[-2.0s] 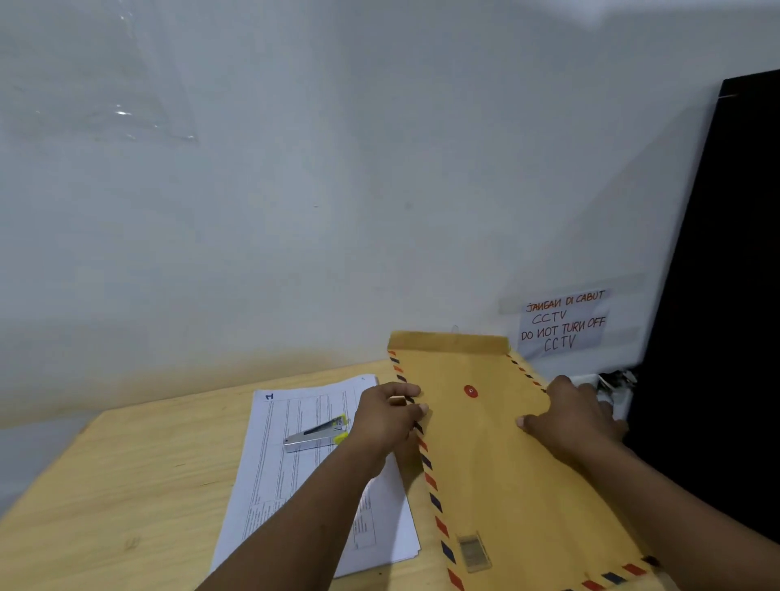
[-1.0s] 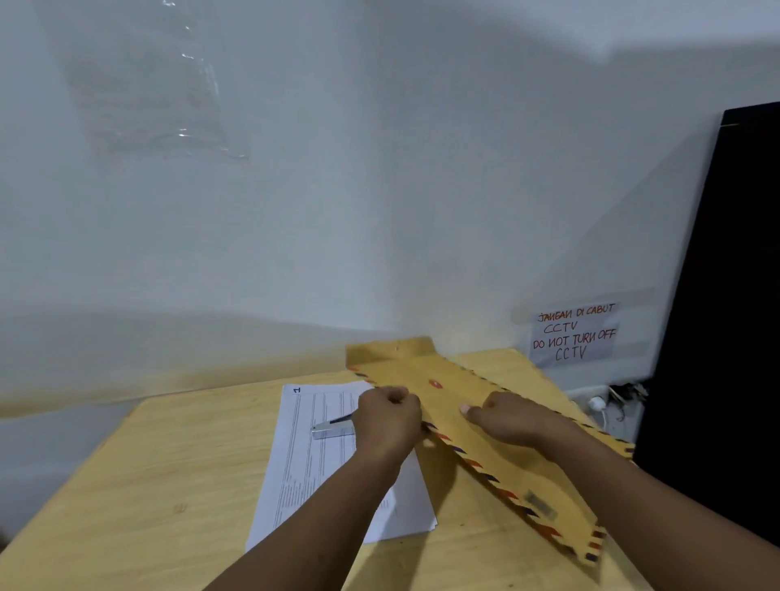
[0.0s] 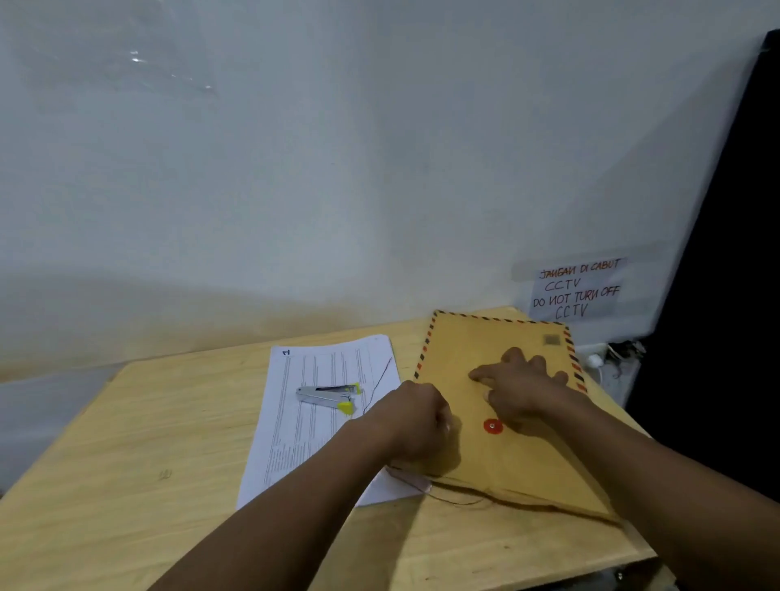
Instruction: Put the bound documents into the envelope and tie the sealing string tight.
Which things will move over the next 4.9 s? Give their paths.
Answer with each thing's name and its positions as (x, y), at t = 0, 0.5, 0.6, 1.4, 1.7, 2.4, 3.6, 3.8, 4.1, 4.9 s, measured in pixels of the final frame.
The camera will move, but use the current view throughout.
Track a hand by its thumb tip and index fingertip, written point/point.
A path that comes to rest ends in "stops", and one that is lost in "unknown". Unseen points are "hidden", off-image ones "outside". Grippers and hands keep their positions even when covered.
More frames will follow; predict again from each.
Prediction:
yellow string-tie envelope with striped border: (502, 408) (484, 394) (483, 394) (481, 384) stops
stack of printed white documents: (331, 417) (331, 417) (331, 417) (331, 417) (331, 417) (331, 417) (316, 448) (311, 449) (272, 416) (285, 314)
small silver and yellow stapler: (329, 397) (329, 397) (329, 397) (303, 385) (286, 349) (313, 338) (329, 339) stops
left hand: (440, 422)/(450, 425) (432, 414)/(437, 403) (430, 411)/(435, 403) (272, 412)/(277, 406) (275, 409)/(276, 403) (292, 395)/(282, 380) (261, 425)/(263, 412) (259, 419)/(264, 402) (236, 379)/(245, 364) (234, 304)/(238, 282)
right hand: (490, 391)/(467, 368) (487, 386)/(456, 373) (484, 384)/(457, 373) (314, 389)/(313, 385) (294, 353)/(289, 350) (325, 338)/(318, 334) (359, 407)/(362, 397) (351, 407)/(357, 401) (312, 378)/(328, 385) (339, 272)/(340, 264)

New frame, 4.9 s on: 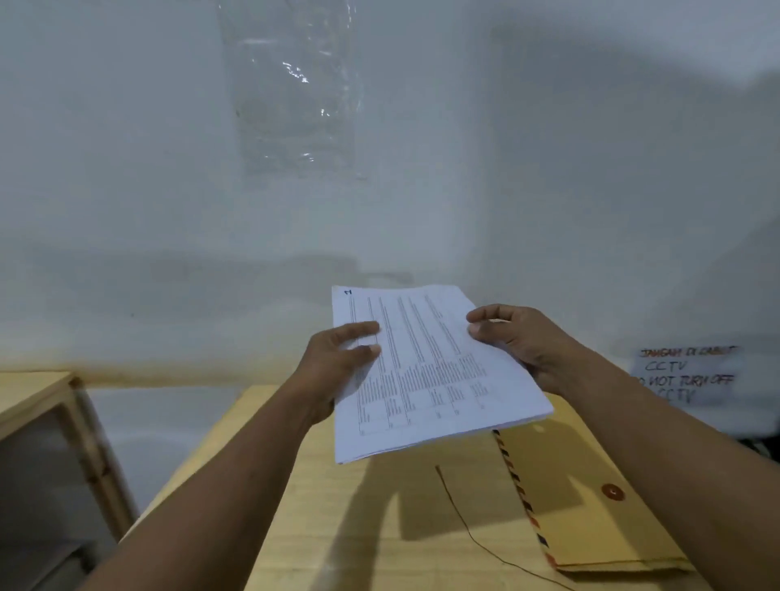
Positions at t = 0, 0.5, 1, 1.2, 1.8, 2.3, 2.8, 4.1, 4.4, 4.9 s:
yellow string-tie envelope with striped border: (585, 469) (585, 469) (585, 469) (585, 469) (582, 451) (584, 451) stops
stack of printed white documents: (420, 363) (550, 349) (677, 413) (720, 457) outside outside outside outside (700, 590) (648, 547)
left hand: (377, 349)/(379, 331) (514, 355)/(505, 334) (601, 411)/(569, 379) (586, 522)/(596, 516) (588, 529)/(585, 535) (609, 515)/(599, 518) (617, 535)/(615, 530) (668, 558)/(658, 559) (651, 546)/(634, 552) (632, 535)/(626, 538)
right hand: (469, 332)/(468, 325) (669, 358)/(658, 335) outside/(751, 417) outside outside outside outside outside outside (733, 552)/(724, 544)

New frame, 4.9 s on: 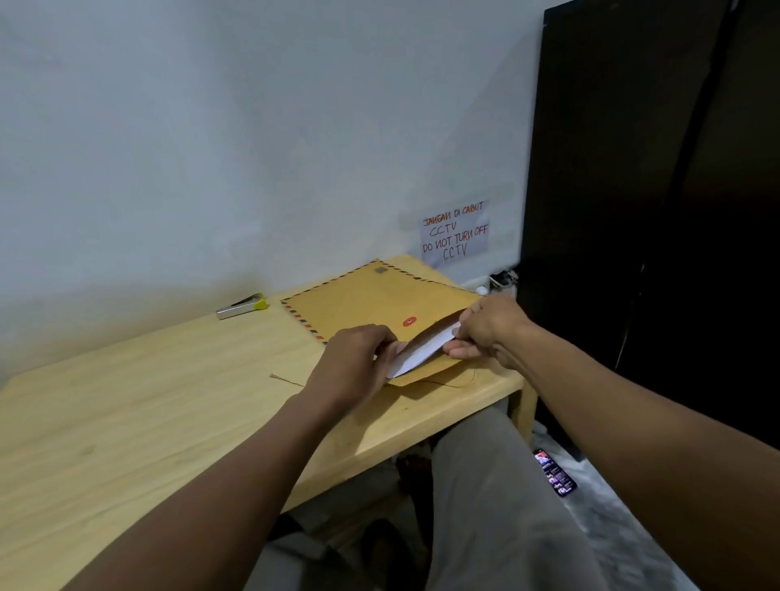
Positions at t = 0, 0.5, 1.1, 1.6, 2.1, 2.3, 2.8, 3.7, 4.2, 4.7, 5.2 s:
yellow string-tie envelope with striped border: (383, 308) (376, 306) (369, 314) (361, 314) (361, 309) (361, 306) (360, 297) (364, 296) (366, 299) stops
left hand: (399, 343)/(399, 348) (394, 349)/(395, 347) (396, 398)/(376, 374) (379, 365)/(376, 368) (366, 361)/(364, 367) (367, 365)/(370, 352) (376, 369)/(370, 361) (383, 366)/(372, 360) (390, 358)/(370, 342) (390, 357)/(384, 327) (389, 358)/(385, 325)
right hand: (463, 328)/(457, 325) (449, 337)/(440, 324) (420, 399)/(429, 377) (412, 393)/(437, 374) (430, 325)/(426, 329) (418, 304)/(407, 308) (391, 289)/(381, 296) (370, 287)/(364, 283) (364, 313)/(357, 302) (359, 320)/(355, 313) (381, 308)/(375, 305)

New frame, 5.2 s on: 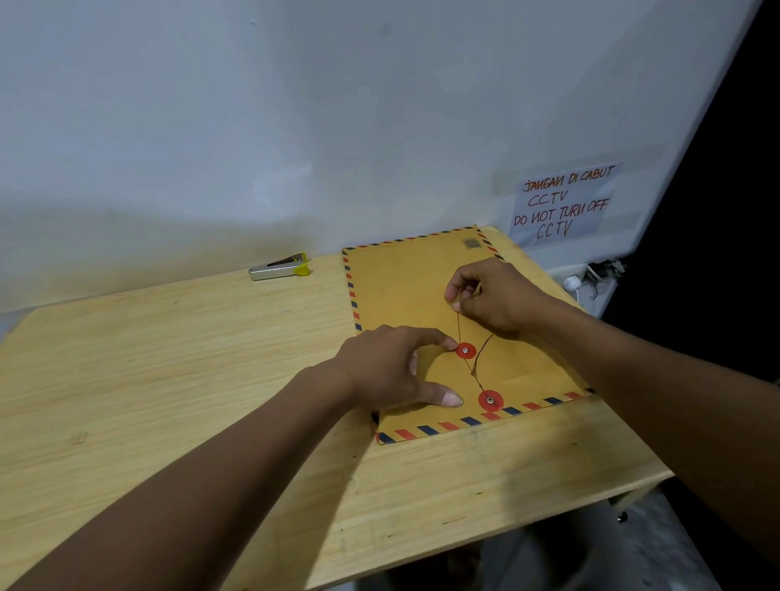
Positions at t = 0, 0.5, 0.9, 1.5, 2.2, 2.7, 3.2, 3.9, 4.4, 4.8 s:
left hand: (461, 394)/(458, 337) (462, 392)/(457, 339) (458, 388)/(454, 344) (448, 401)/(431, 362) (434, 415)/(429, 376) (445, 421)/(436, 383) (463, 411)/(436, 383) (462, 411)/(434, 383) (462, 413)/(435, 385) (461, 411)/(442, 370)
right hand: (455, 307)/(448, 303) (519, 339)/(530, 343) (530, 406)/(521, 409) (476, 400)/(482, 415) (464, 343)/(444, 346) (466, 346)/(468, 341) (466, 345)/(465, 346) (463, 336)/(462, 337) (453, 333)/(459, 334) (439, 337)/(440, 333)

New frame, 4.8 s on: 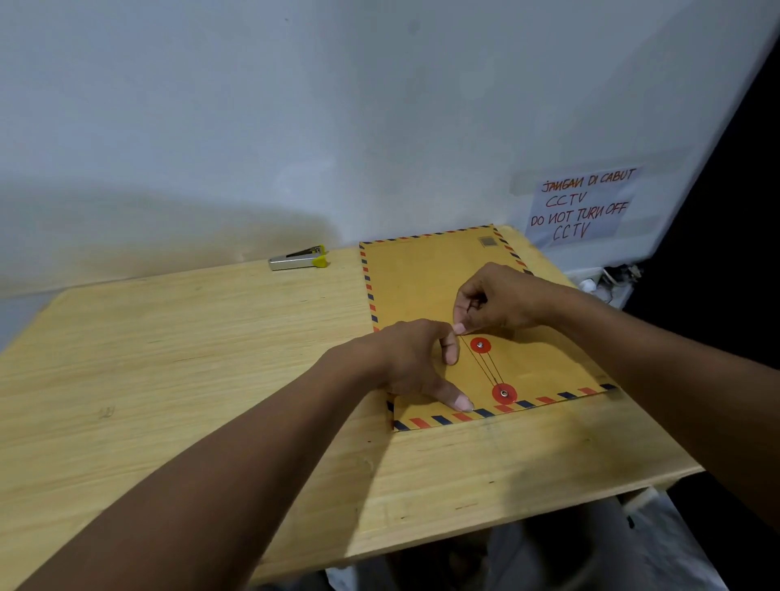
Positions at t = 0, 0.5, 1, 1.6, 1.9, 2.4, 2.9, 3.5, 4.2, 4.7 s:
yellow string-tie envelope with striped border: (468, 318) (468, 317) (468, 319) (468, 321) (467, 318) (466, 321) (463, 319) (442, 294) (384, 222) (421, 332)
left hand: (474, 403)/(455, 363) (473, 402)/(457, 356) (470, 401)/(450, 359) (472, 400)/(453, 361) (458, 407)/(449, 364) (469, 428)/(453, 376) (439, 383)/(430, 372) (373, 317)/(371, 307) outside (323, 269)/(321, 250)
right hand: (453, 331)/(454, 327) (484, 331)/(489, 330) (531, 369)/(528, 375) (503, 403)/(499, 403) (480, 385)/(484, 394) (518, 362)/(519, 366) (556, 402)/(528, 382) (552, 327)/(552, 313) (507, 54)/(502, 27) (480, 226)/(465, 211)

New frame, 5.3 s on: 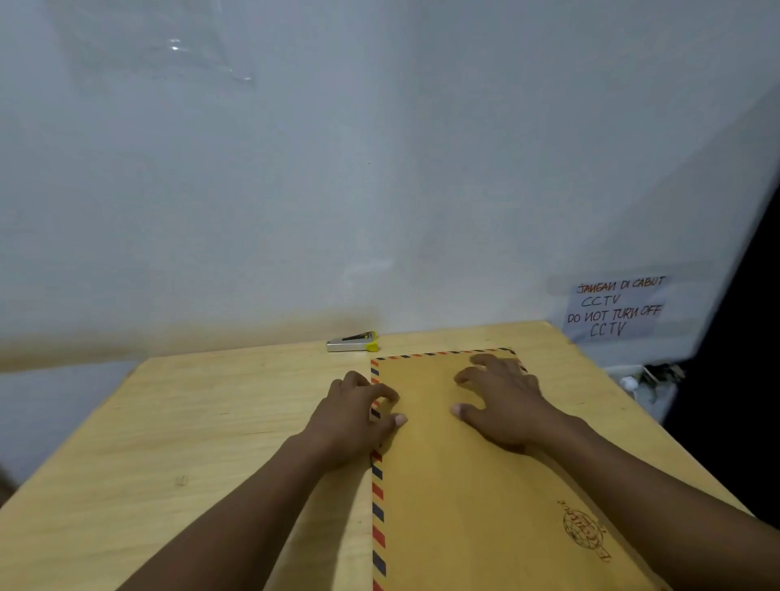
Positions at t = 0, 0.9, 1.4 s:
yellow string-tie envelope with striped border: (487, 469) (450, 452) (408, 423)
small silver and yellow stapler: (352, 342) (330, 357) (295, 379)
left hand: (405, 412)/(397, 391) (329, 374)/(329, 370) (298, 403)/(301, 393)
right hand: (453, 403)/(454, 375) (409, 387)/(416, 369) (377, 375)/(390, 355)

